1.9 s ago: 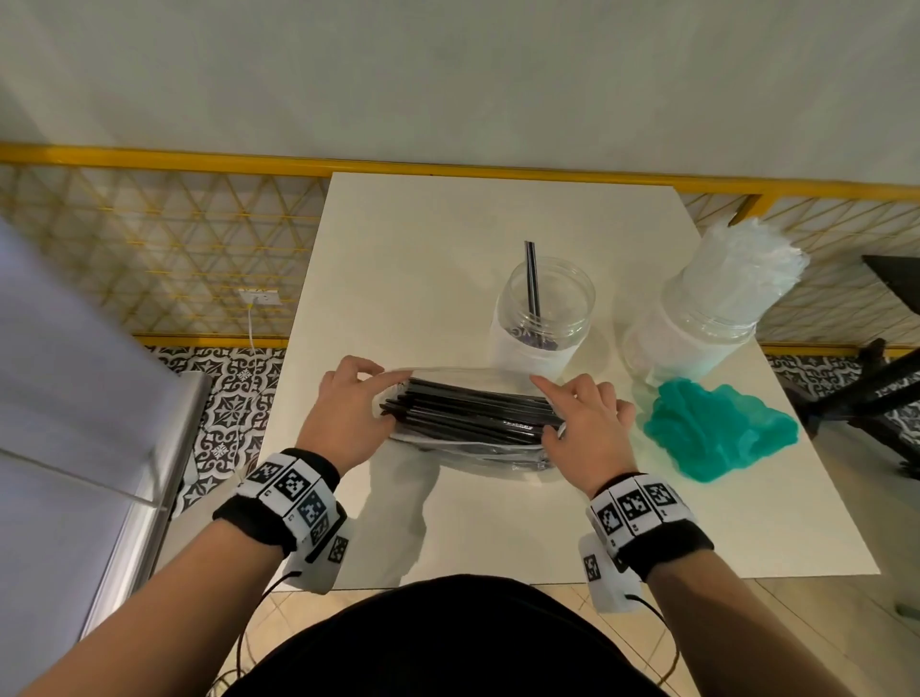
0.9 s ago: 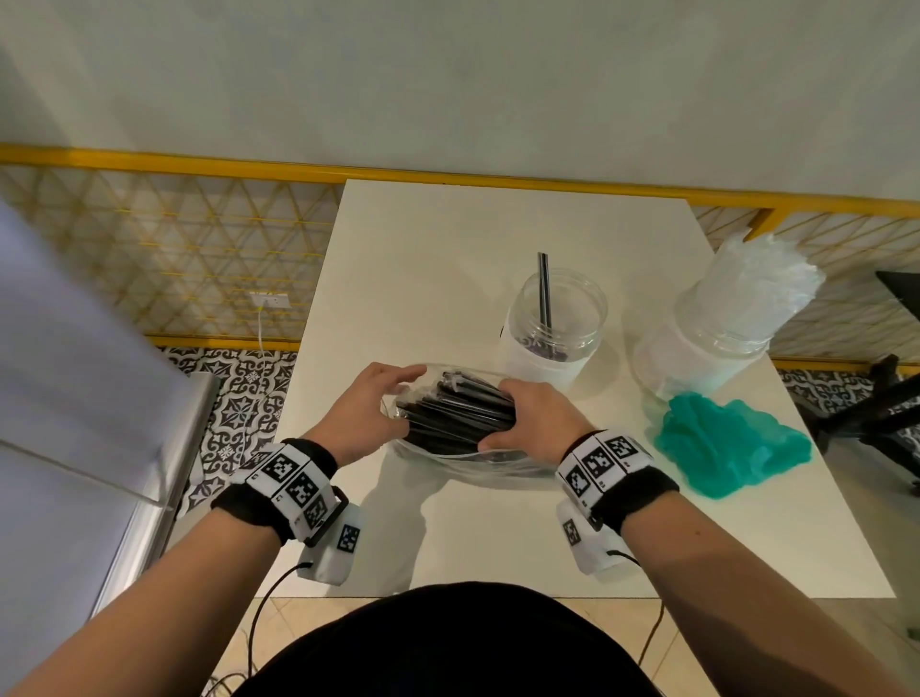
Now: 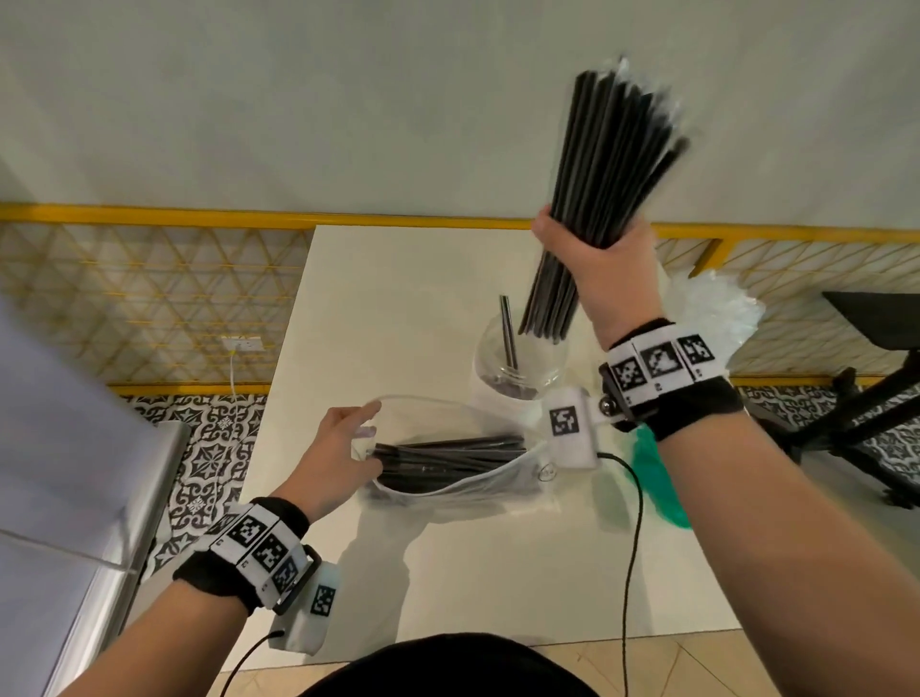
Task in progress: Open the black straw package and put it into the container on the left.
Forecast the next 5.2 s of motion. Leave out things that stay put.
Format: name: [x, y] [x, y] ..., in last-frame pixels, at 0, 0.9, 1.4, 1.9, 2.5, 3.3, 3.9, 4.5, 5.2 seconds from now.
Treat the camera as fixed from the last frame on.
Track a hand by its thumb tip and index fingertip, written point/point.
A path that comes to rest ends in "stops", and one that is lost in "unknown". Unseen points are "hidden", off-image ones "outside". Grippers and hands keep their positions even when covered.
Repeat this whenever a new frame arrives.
clear plastic straw bag: [457, 457] [452, 455] [425, 473] [415, 495] [428, 475] [442, 462] [445, 463] [409, 475] [409, 477]
bundle of black straws: [597, 201] [532, 335] [534, 336] [534, 336] [534, 336] hidden hidden hidden hidden
bundle of black straws: hidden hidden [422, 470] [426, 481] [490, 365] [549, 312] [528, 320] hidden hidden
left hand: [376, 458]/[380, 403] [373, 460]/[379, 403] [378, 478]/[382, 409] [379, 484]/[384, 410] [372, 466]/[377, 392] [365, 478]/[371, 405] [362, 478]/[370, 407] [361, 480]/[366, 407] [365, 498]/[361, 410]
right hand: [539, 219]/[555, 212] [527, 319]/[553, 285] [442, 484]/[436, 442] [445, 502]/[441, 466] [455, 387]/[464, 364] [513, 333]/[550, 307] [527, 285]/[520, 254] [454, 406]/[436, 404] [438, 508]/[427, 474]

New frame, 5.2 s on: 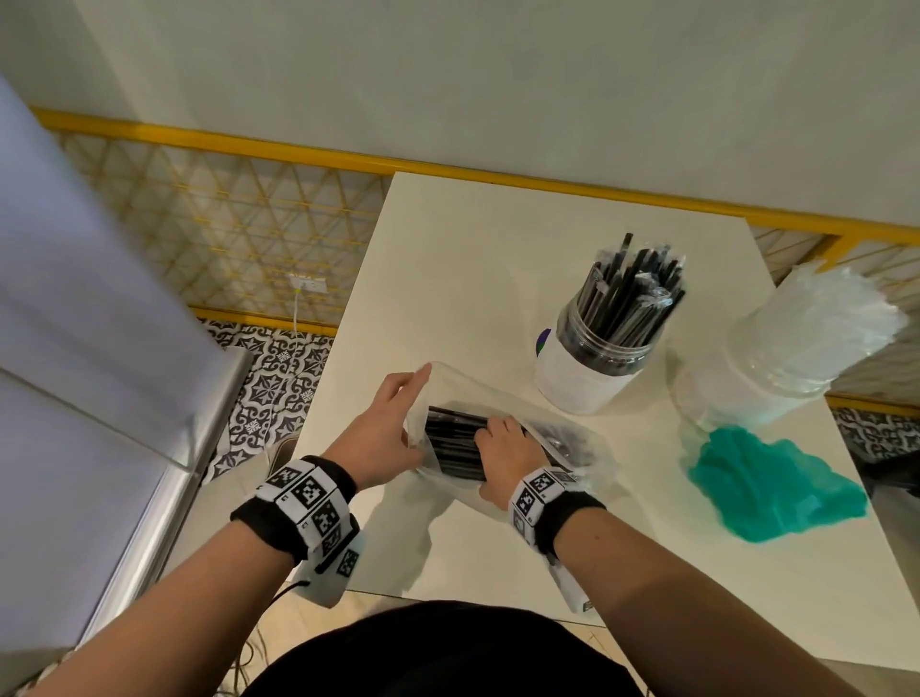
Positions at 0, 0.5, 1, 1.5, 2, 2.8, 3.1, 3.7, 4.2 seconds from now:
clear plastic straw bag: [496, 438] [489, 435] [510, 414] [625, 407] [625, 407] [625, 407] [625, 407] [625, 407] [498, 415]
bundle of black straws: [467, 443] [478, 407] [616, 267] [704, 215] [739, 207] [632, 270] [623, 281] hidden hidden
bundle of black straws: hidden hidden [574, 411] [574, 411] [574, 411] [574, 411] [574, 411] [574, 411] [489, 410]
left hand: [423, 450]/[429, 363] [415, 438]/[430, 353] [415, 422]/[426, 340] [453, 392]/[458, 367] [612, 334]/[601, 328] [613, 339]/[595, 335] [613, 336]/[590, 334] [544, 344]/[545, 320] [421, 429]/[427, 364]
right hand: [488, 472]/[481, 437] [495, 443]/[488, 418] [560, 282]/[566, 270] [636, 223]/[645, 207] [684, 192]/[685, 201] [612, 204]/[660, 127] [621, 223]/[630, 214] [625, 309]/[610, 287] [527, 432]/[516, 417]

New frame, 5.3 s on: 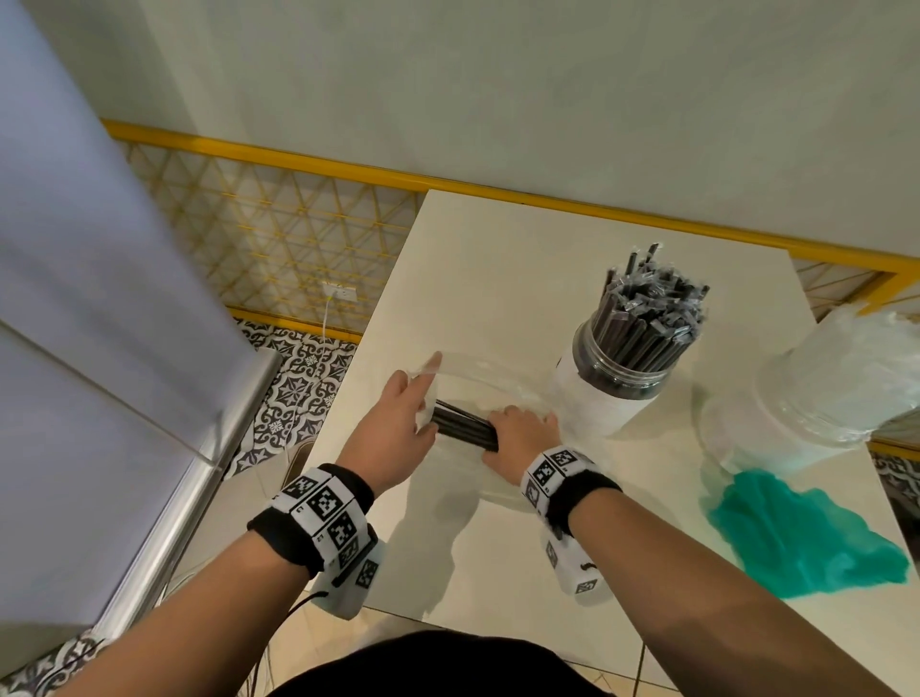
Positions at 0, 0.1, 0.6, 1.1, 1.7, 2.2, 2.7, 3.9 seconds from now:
clear plastic straw bag: [482, 417] [479, 422] [545, 445] stops
bundle of black straws: [474, 428] [479, 414] [541, 356] [718, 226] [726, 251] [707, 274] [686, 303] [661, 315]
left hand: [433, 421]/[436, 347] [422, 421]/[429, 347] [463, 465]/[454, 420] [457, 400]/[458, 354] [614, 358]/[603, 349] [615, 355]/[604, 354] [616, 355]/[602, 351] [620, 360]/[610, 357]
right hand: [483, 447]/[488, 424] [484, 439]/[487, 428] [509, 348]/[516, 354] [651, 213]/[663, 211] [677, 221]/[676, 234] [670, 245]/[682, 247] [660, 274]/[687, 276] [658, 294]/[676, 254]

